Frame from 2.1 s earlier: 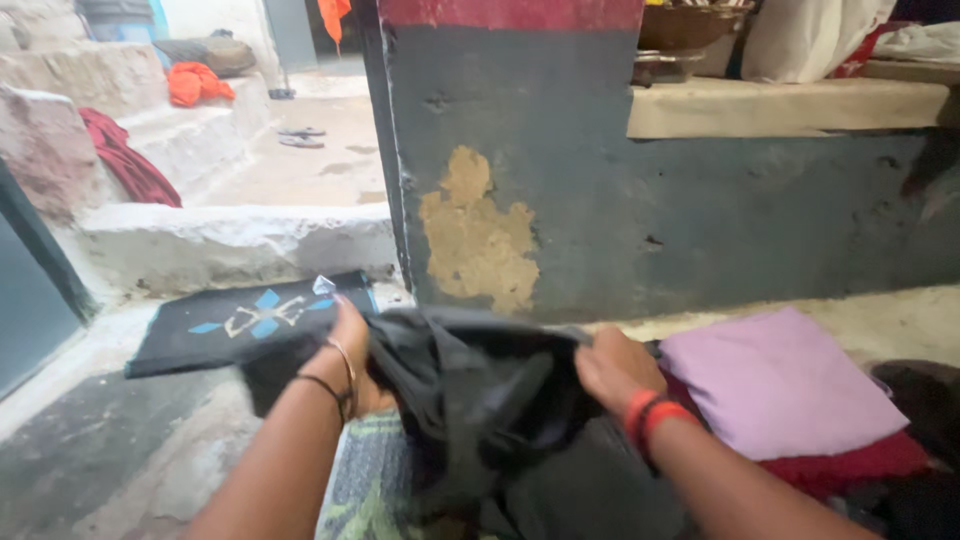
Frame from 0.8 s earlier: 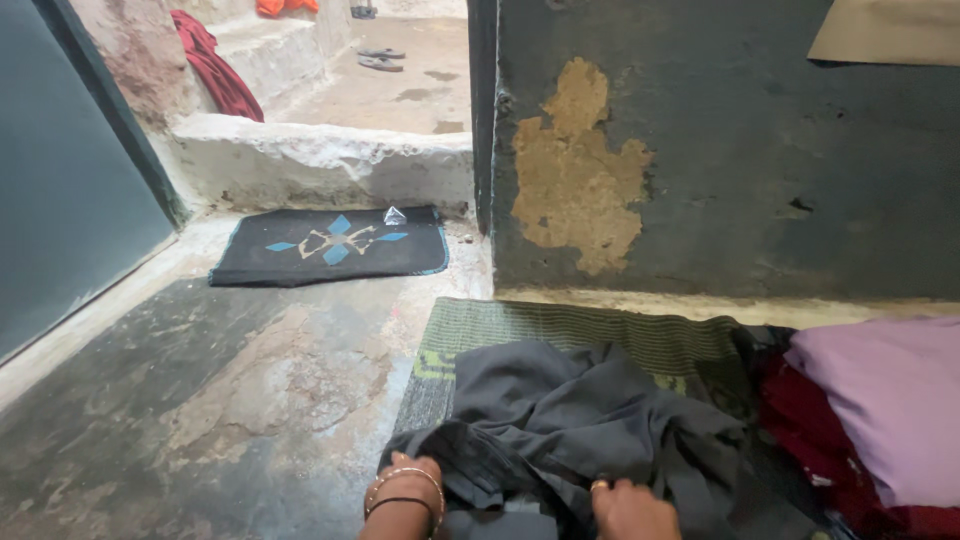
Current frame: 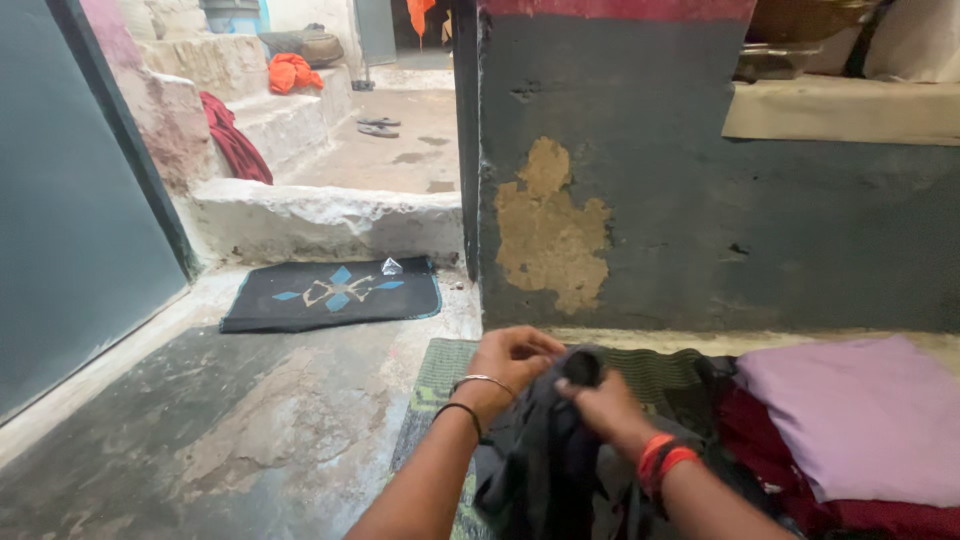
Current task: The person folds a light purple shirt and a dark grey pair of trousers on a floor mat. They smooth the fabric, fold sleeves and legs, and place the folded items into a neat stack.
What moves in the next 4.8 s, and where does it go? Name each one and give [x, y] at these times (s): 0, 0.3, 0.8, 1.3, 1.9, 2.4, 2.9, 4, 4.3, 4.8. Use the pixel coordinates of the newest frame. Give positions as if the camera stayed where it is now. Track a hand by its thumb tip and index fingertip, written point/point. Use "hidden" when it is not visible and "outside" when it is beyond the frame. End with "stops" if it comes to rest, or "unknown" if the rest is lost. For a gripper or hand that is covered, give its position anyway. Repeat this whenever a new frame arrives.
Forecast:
dark grey trousers: [555, 457] [564, 405] [544, 376] [541, 485] [522, 486] [550, 482] [563, 487] [541, 502] [577, 484] [593, 401]
left hand: [552, 362]/[564, 346] [551, 488]/[545, 452] [445, 309]/[437, 320] [511, 437]/[494, 414] [464, 462]/[454, 522] [456, 470]/[413, 468] [409, 421]/[388, 374] [379, 434]/[374, 422] [477, 374]/[456, 385] [534, 340]/[511, 337]
right hand: [556, 381]/[564, 376] [612, 295]/[602, 298] [631, 278]/[628, 281] [624, 476]/[638, 449] [589, 482]/[590, 474] [641, 419]/[639, 445] [680, 452]/[675, 400] [686, 476]/[668, 447] [637, 443]/[609, 381] [623, 299]/[604, 289]

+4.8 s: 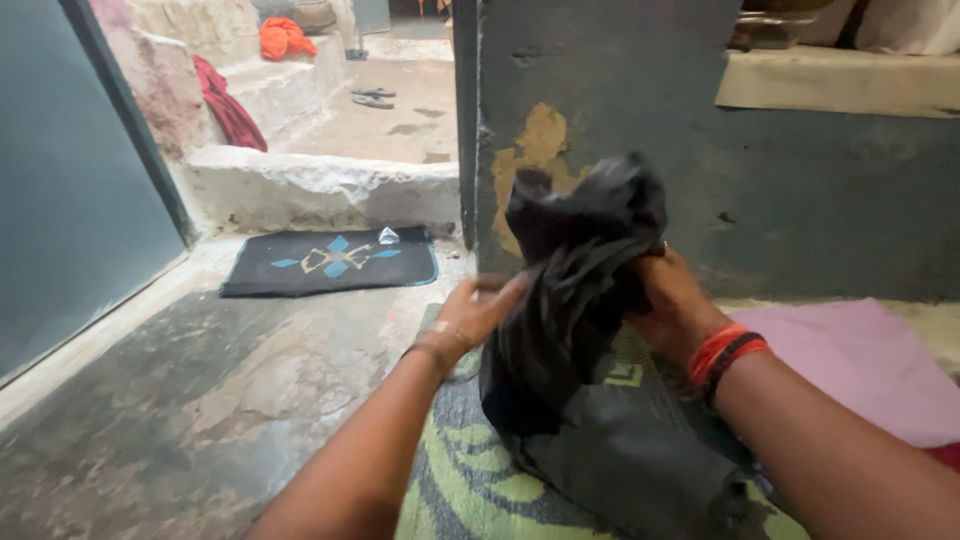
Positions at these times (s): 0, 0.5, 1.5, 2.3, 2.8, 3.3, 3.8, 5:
dark grey trousers: [585, 337] [570, 248] [492, 438] [519, 421] [501, 442] [503, 444] [484, 442] [497, 480]
left hand: [532, 279]/[510, 284] [509, 343]/[482, 341] [458, 426]/[435, 412] [539, 393]/[539, 383] [658, 489]/[617, 448] [627, 481]/[591, 443] [583, 456]/[577, 463] [464, 438]/[470, 409]
right hand: [615, 242]/[598, 236] [629, 166]/[610, 163] [647, 395]/[644, 385] [639, 376]/[640, 386] [724, 442]/[740, 448] [624, 418]/[633, 438] [649, 447]/[652, 451] [593, 419]/[578, 408]

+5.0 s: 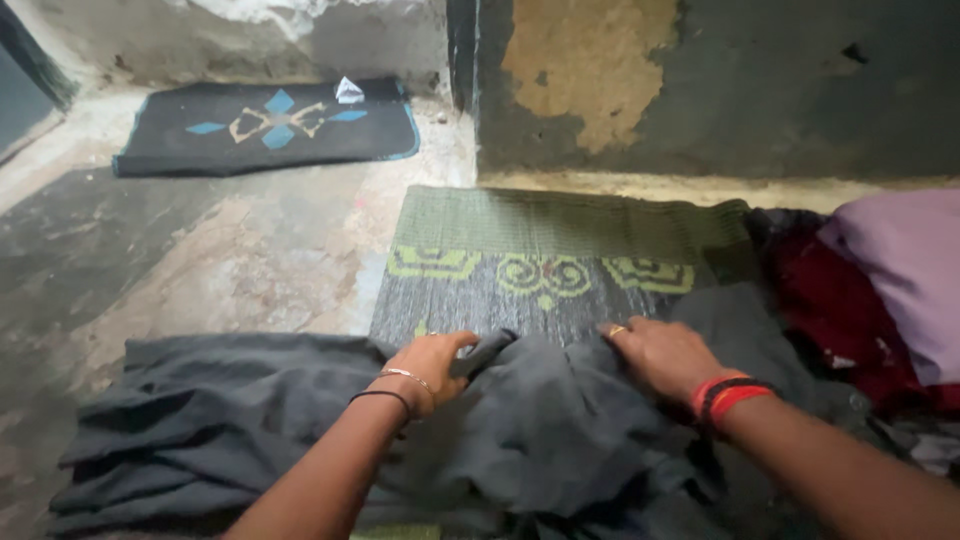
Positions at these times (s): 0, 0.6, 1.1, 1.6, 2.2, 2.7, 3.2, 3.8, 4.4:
dark grey trousers: [510, 428] [483, 477] [501, 459] [562, 324] [463, 327] [504, 365] [518, 397] [510, 380] [544, 395]
left hand: [466, 379]/[472, 339] [433, 395]/[442, 385] [482, 487]/[467, 458] [453, 176]/[430, 114] [294, 297]/[286, 302] [365, 418]/[347, 339] [127, 374]/[140, 366] outside/[700, 453] outside/[787, 519]
right hand: [636, 351]/[613, 333] [678, 400]/[654, 364] [721, 363]/[746, 359] [829, 208]/[876, 196] [582, 313]/[596, 282] [525, 367]/[544, 311] [612, 431]/[606, 364] [833, 467]/[846, 439] [829, 488]/[836, 490]

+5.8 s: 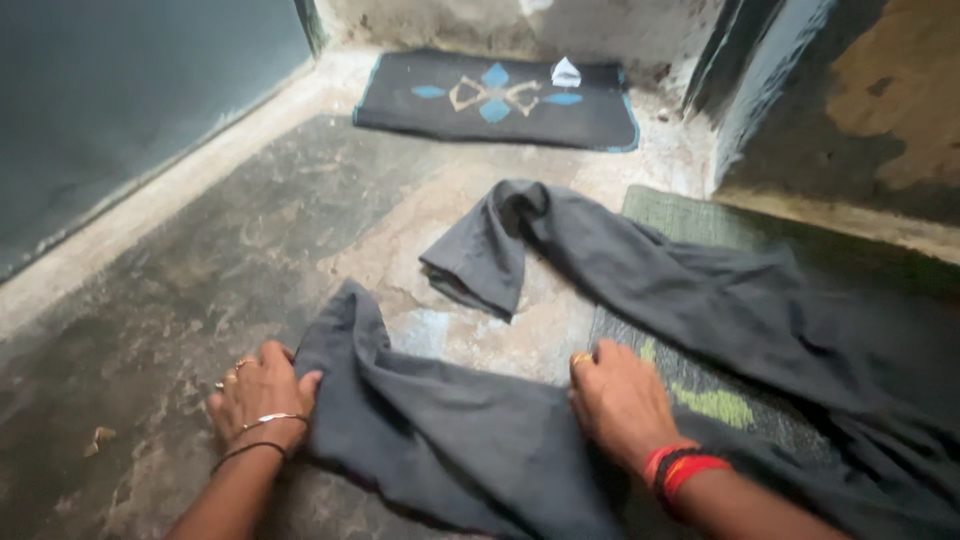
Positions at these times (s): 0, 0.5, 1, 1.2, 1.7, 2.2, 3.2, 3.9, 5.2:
dark grey trousers: [705, 405] [682, 416] [709, 436] [753, 440] [799, 461] [837, 481] [740, 342] [645, 358] [646, 309]
left hand: [311, 378]/[279, 356] [286, 355]/[272, 317] [426, 438]/[412, 357] [499, 487]/[497, 394] outside/[848, 515] outside/[791, 471] [371, 239]/[371, 244] [372, 264]/[329, 257] [437, 227]/[459, 213]
right hand: [574, 391]/[577, 367] [580, 390]/[590, 369] [680, 425]/[709, 371] [736, 515]/[750, 433] outside outside [699, 351]/[693, 335] [676, 293]/[713, 241] [666, 250]/[659, 233]

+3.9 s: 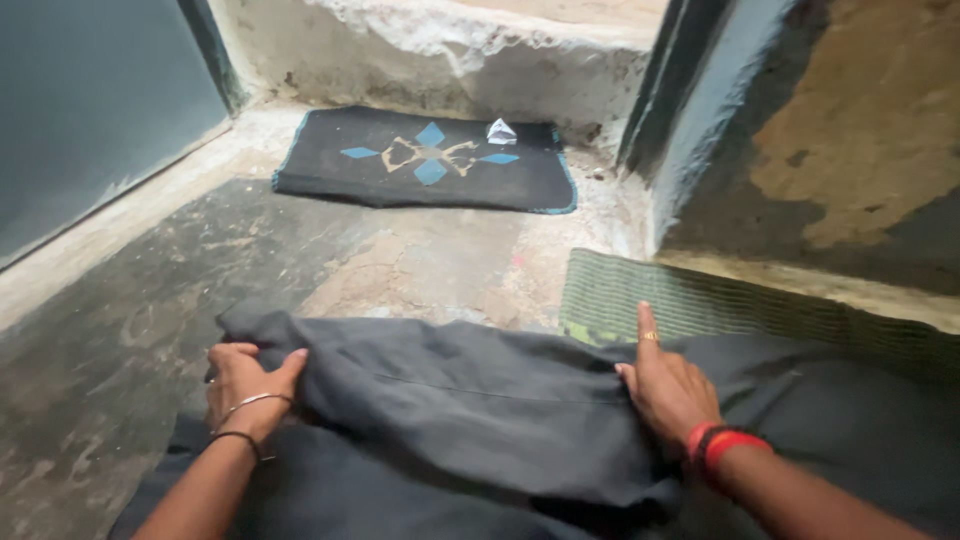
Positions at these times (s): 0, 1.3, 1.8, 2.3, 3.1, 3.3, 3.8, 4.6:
dark grey trousers: [600, 442] [595, 393] [604, 404] [624, 415] [637, 404] [631, 403] [696, 413] [633, 450]
left hand: [299, 358]/[249, 354] [369, 318]/[393, 301] [402, 329]/[405, 337] [392, 319]/[383, 312] [277, 278]/[268, 241] [347, 371]/[346, 317] [256, 368]/[256, 372] [335, 379]/[341, 370]
right hand: [623, 367]/[653, 311] [609, 325]/[600, 307] [619, 333]/[622, 333] [648, 341]/[653, 334] [705, 223]/[707, 202] [645, 318]/[650, 300] [608, 409]/[609, 396] [575, 426]/[567, 390]

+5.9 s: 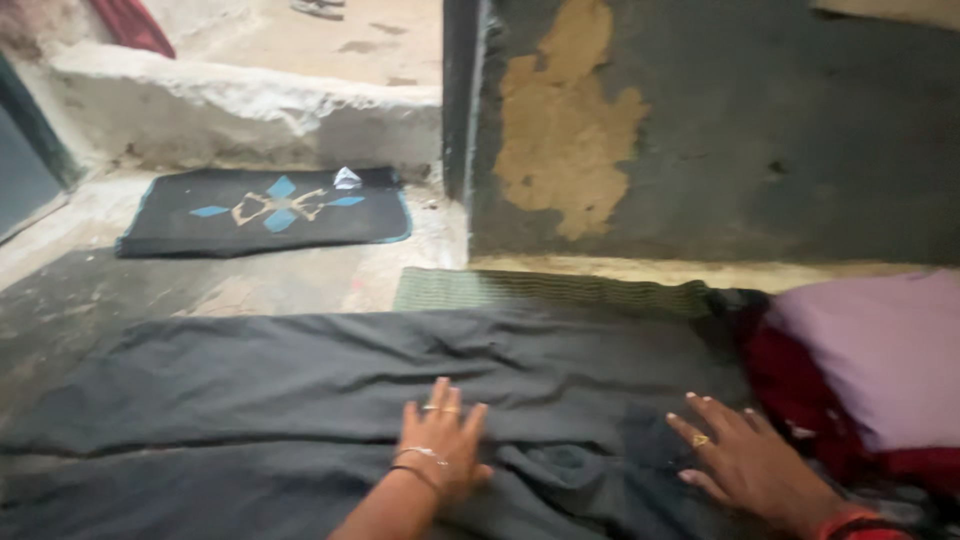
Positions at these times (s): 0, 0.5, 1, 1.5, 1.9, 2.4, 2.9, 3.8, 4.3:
dark grey trousers: [442, 420] [486, 451] [467, 465] [465, 449] [449, 450] [426, 447] [440, 446] [461, 479] [473, 483]
left hand: [489, 472]/[480, 399] outside/[584, 499] outside/[432, 528] outside outside outside outside/[186, 484] outside outside
right hand: [683, 472]/[666, 410] [720, 510]/[713, 448] [632, 508]/[649, 451] outside/[400, 539] outside [344, 461]/[343, 446] [348, 499]/[368, 437] outside/[675, 533] outside

